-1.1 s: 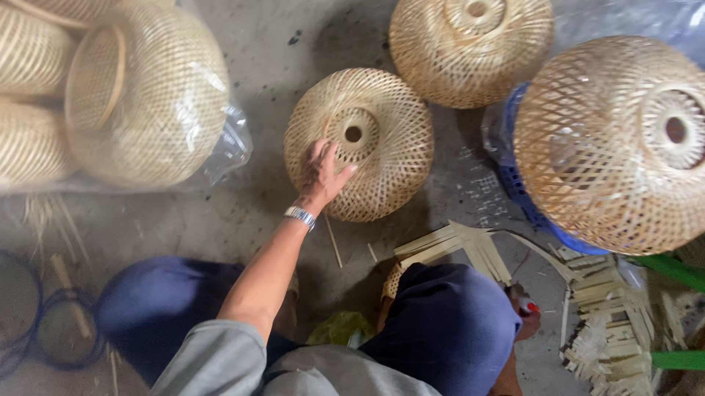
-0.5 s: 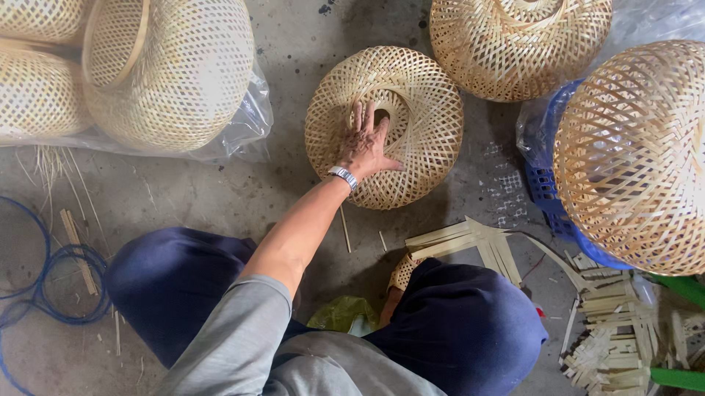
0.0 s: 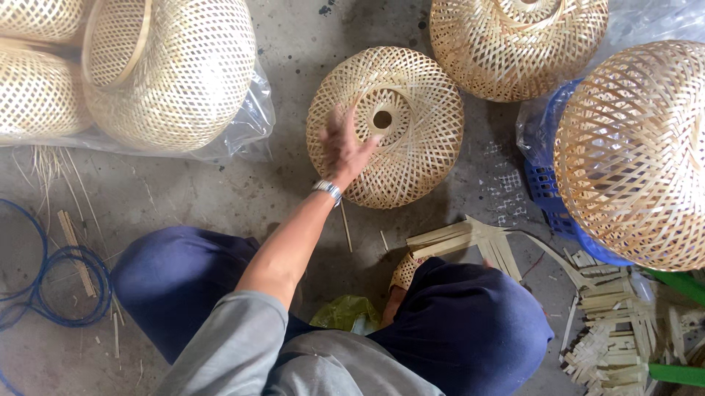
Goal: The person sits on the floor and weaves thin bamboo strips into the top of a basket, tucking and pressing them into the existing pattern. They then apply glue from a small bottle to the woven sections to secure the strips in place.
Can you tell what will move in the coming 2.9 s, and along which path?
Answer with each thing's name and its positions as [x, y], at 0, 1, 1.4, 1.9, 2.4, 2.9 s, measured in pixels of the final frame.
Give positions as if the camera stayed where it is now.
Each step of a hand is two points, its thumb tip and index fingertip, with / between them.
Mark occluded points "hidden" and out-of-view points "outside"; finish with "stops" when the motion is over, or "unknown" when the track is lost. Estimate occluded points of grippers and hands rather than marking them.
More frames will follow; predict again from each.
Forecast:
round woven bamboo basket: [384, 126] [388, 148] [386, 145] [395, 142] [392, 140] [395, 147]
left hand: [380, 144]/[347, 107] [389, 144]/[354, 91] [387, 143]/[354, 93] [320, 139]/[295, 137] [326, 156]/[304, 154] [344, 171]/[305, 160]
right hand: [475, 247]/[509, 242] [432, 194]/[462, 173] [428, 191]/[461, 168] [460, 182]/[485, 174] [460, 182]/[488, 175] [425, 158]/[449, 130]

